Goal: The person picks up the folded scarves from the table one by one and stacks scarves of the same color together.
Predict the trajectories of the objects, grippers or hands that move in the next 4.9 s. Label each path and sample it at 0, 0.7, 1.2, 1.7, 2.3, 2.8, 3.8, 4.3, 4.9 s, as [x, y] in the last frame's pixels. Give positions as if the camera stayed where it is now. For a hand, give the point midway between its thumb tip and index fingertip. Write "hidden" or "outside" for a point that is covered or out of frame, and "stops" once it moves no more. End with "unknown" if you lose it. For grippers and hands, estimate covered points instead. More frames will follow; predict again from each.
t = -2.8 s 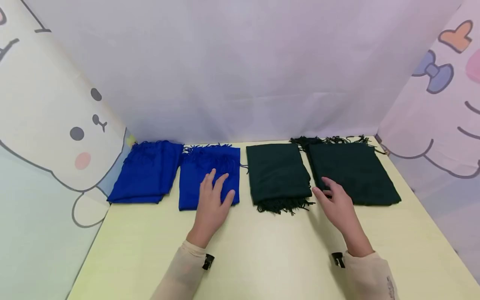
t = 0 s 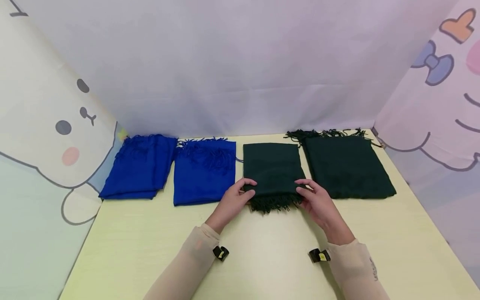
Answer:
small dark green folded scarf: [274, 174] [274, 180] [273, 185] stops
left hand: [256, 188] [253, 198] [253, 204] [249, 197] [282, 189] [314, 191] [315, 183] [327, 184] [338, 184]
right hand: [299, 186] [303, 194] [304, 200] [322, 194] [343, 190] [381, 190] [392, 185] [394, 186] [388, 187]

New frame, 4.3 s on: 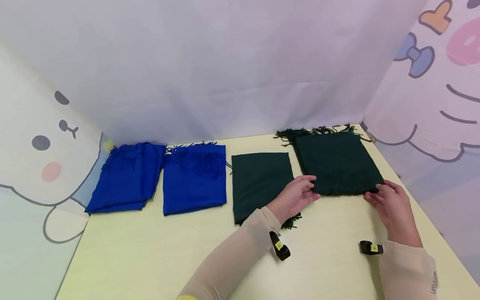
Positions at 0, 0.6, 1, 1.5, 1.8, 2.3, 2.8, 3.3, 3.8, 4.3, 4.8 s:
large dark green folded scarf: [337, 162] [336, 161] [335, 158] [334, 159] [332, 159] [330, 157] [330, 160] [335, 156] [325, 149] [298, 146] [270, 140]
left hand: [318, 183] [328, 182] [323, 175] [319, 179] [316, 178] [310, 168] [305, 156] [299, 146] [286, 138] [261, 128] [231, 126]
right hand: [384, 181] [378, 182] [380, 177] [375, 174] [371, 174] [373, 172] [377, 166] [385, 160] [376, 150] [348, 141] [316, 132]

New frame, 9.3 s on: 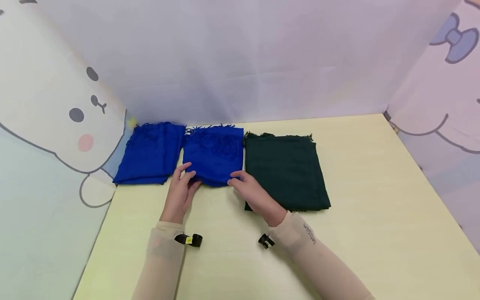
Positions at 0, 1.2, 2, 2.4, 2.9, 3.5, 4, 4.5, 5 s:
blue folded fringed scarf: [214, 155] [213, 151] [214, 154] [212, 164] [211, 171] stops
left hand: [190, 168] [187, 159] [188, 166] [188, 180] [186, 192] [180, 190] [141, 180] [110, 179] [115, 168]
right hand: [228, 179] [224, 163] [226, 168] [222, 180] [223, 190] [228, 189] [232, 182] [220, 184] [208, 182]

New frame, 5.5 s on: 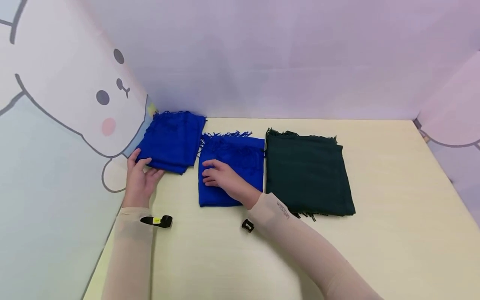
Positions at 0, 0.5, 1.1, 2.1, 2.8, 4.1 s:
blue layered folded scarf: [172, 142] [173, 139] [177, 141] [172, 142] [162, 144] [183, 132]
left hand: [140, 153] [140, 152] [143, 158] [135, 147] [129, 145] [144, 134]
right hand: [202, 168] [184, 151] [181, 154] [184, 144] [183, 138] [204, 126]

